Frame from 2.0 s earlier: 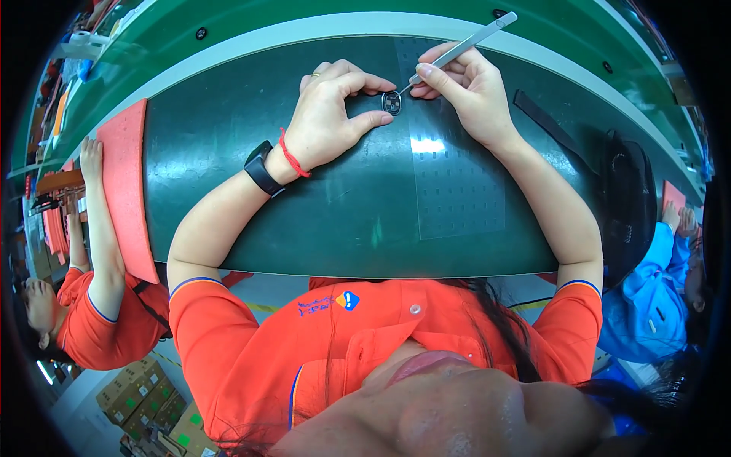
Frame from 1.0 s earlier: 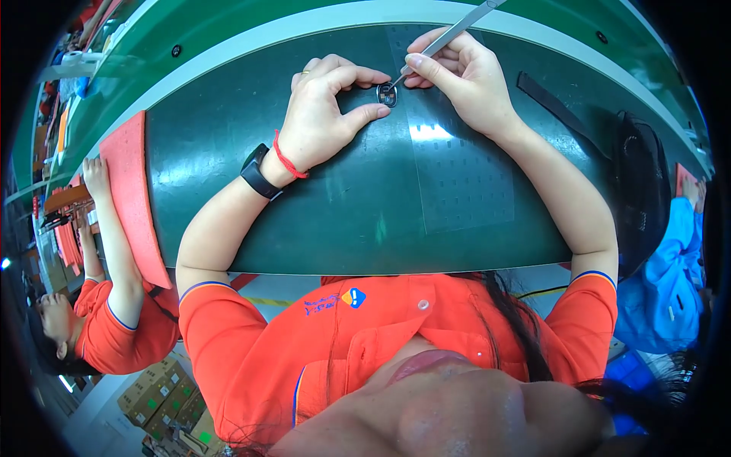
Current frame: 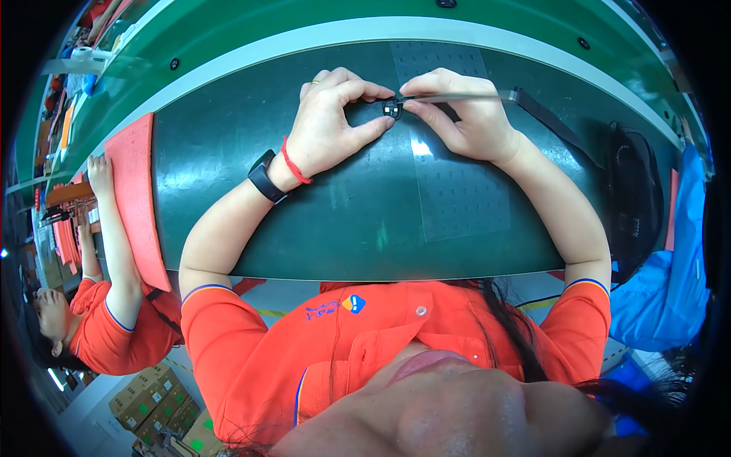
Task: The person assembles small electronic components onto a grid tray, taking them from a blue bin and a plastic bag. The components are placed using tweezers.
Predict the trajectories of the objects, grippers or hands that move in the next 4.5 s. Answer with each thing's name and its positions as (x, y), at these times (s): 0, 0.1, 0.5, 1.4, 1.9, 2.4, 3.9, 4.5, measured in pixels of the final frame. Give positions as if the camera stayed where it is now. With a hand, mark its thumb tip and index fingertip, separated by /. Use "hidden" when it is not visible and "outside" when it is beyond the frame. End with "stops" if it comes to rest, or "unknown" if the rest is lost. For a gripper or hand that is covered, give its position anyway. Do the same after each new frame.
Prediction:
metal tweezers: (457, 97) (455, 107) (510, 71) (567, 88) (550, 95) (549, 95) (487, 76) (488, 23)
black oval housing: (392, 109) (392, 111) (318, 5) (184, 46) stops
black oval housing: (445, 2) (445, 2) (445, 2) (445, 2) (445, 2) (445, 2) (330, 8) (381, 87)
empty clear plastic sheet: (457, 154) (457, 154) (457, 154) (381, 36) outside hidden hidden hidden
clear sheet with grid of components: hidden hidden hidden outside outside outside (463, 152) (463, 152)
left hand: (386, 121)/(387, 97) (386, 122)/(387, 99) (313, 13)/outside (344, 42)/(350, 7) outside outside (351, 8)/outside (414, 99)/(409, 61)
right hand: (415, 105)/(410, 91) (415, 107)/(409, 93) (473, 82)/(468, 66) (565, 78)/(547, 81) (545, 89)/(529, 94) (542, 89)/(528, 94) (477, 73)/(450, 73) (460, 30)/(452, 24)

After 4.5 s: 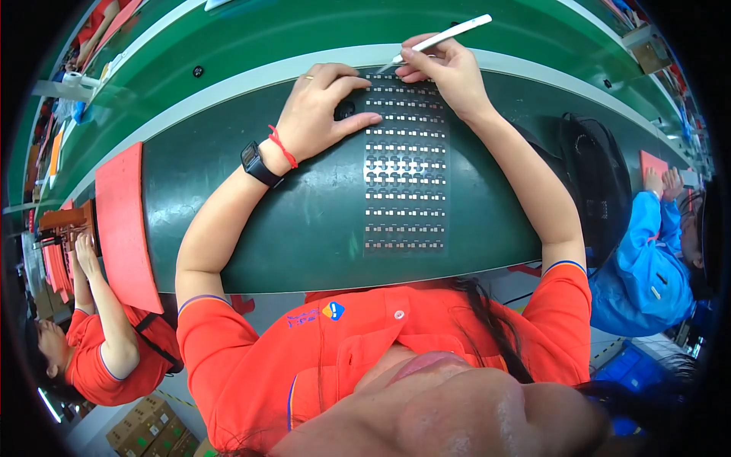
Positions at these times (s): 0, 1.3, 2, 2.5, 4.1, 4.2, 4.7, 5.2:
metal tweezers: (435, 40) (423, 48) (423, 46) (423, 54) (409, 67) (408, 66) (409, 71) (411, 105)
small black component with silver pads: (377, 78) (377, 78) (366, 82) (363, 87) (345, 105) stops
left hand: (374, 117)/(366, 84) (378, 140)/(381, 97) (372, 139)/(382, 97) (342, 127)/(341, 93) (345, 127)/(349, 102) stops
right hand: (409, 50)/(403, 45) (403, 59)/(397, 52) (405, 55)/(399, 49) (407, 57)/(402, 55) (382, 85)/(377, 76) (382, 86)/(377, 76) (381, 93)/(376, 82) (376, 113)/(371, 101)

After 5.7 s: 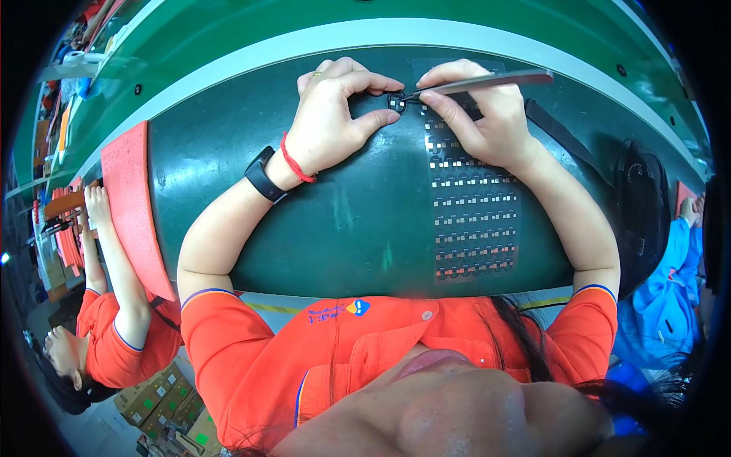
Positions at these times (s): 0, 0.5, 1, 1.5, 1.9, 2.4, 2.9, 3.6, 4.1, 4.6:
metal tweezers: (476, 83) (474, 56) (466, 58) (480, 44) (493, 37) (491, 37) (499, 32) (498, 32) (495, 34) (479, 23)
black oval housing: (395, 102) (395, 102) (396, 100) (270, 16) (249, 22) (249, 22) (249, 22) (249, 22) (249, 22) hidden
black oval housing: outside outside outside outside (318, 18) (296, 13) (392, 107) stops
small black component with silver pads: hidden hidden hidden hidden hidden hidden (434, 70) (434, 70) (435, 71) (411, 61)
left hand: (390, 115)/(397, 91) (389, 116)/(398, 92) (391, 115)/(397, 90) (288, 11)/outside (338, 21)/(336, 4) (322, 15)/(311, 5) (402, 122)/(421, 93) (425, 129)/(437, 88) (425, 130)/(437, 90) (173, 87)/(184, 75)
right hand: (435, 95)/(432, 79) (439, 78)/(431, 61) (434, 83)/(425, 68) (458, 44)/(449, 39) (465, 52)/(460, 36) (463, 49)/(458, 36) (468, 43)/(464, 31) (473, 39)/(466, 30) (474, 39)/(467, 31) (471, 30)/(463, 24)

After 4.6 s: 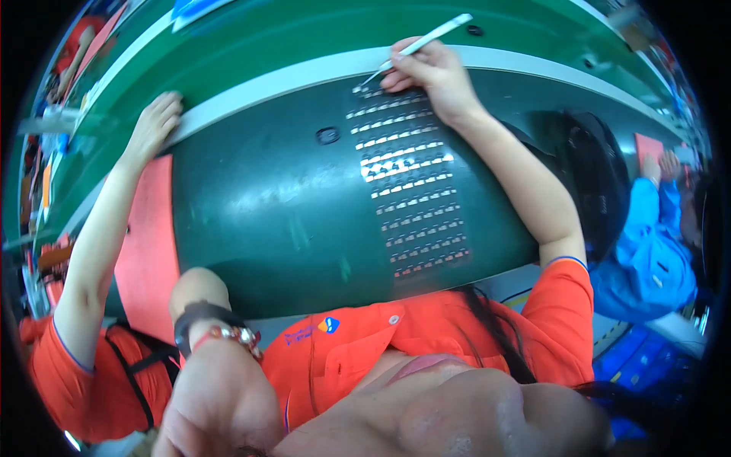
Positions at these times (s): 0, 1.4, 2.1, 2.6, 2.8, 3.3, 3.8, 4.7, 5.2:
metal tweezers: (413, 48) (431, 59) (427, 71) (413, 72) (410, 74) (404, 74) stops
black oval housing: (328, 135) (328, 135) (356, 126) (354, 122) (351, 125) (353, 127) (354, 126) hidden hidden
small black component with silver pads: (360, 89) (374, 98) (379, 110) (365, 114) (357, 116) (350, 125) stops
left hand: (165, 126)/(174, 115) (300, 345)/(240, 349) (369, 140)/(365, 120) (359, 136)/(357, 112) (350, 135)/(351, 113) stops
right hand: (406, 56)/(401, 51) (407, 64)/(402, 60) (413, 74)/(408, 67) (398, 78)/(394, 70) (394, 80)/(390, 74) (382, 89)/(379, 81) (380, 93)/(377, 84) (378, 98)/(375, 87) (379, 103)/(375, 92)

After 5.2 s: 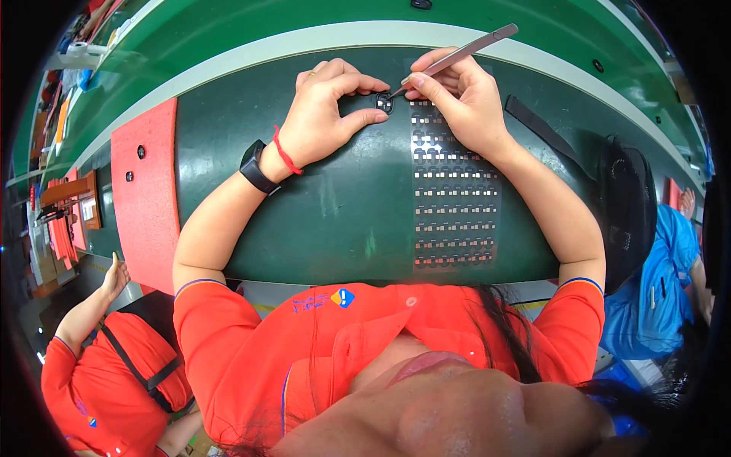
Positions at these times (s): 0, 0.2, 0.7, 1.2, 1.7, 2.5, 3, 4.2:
metal tweezers: (453, 58) (453, 57) (452, 58) (459, 77) (457, 98) (454, 66) (457, 64) (453, 55)
black oval housing: hidden (383, 102) (383, 101) (383, 100) (382, 102) (383, 102) (377, 102) (176, 62)
right hand: (418, 79)/(416, 66) (417, 79)/(415, 66) (419, 76)/(416, 65) (417, 92)/(415, 82) (415, 101)/(414, 90) (419, 89)/(416, 76) (426, 81)/(423, 69) (426, 66)/(422, 56)

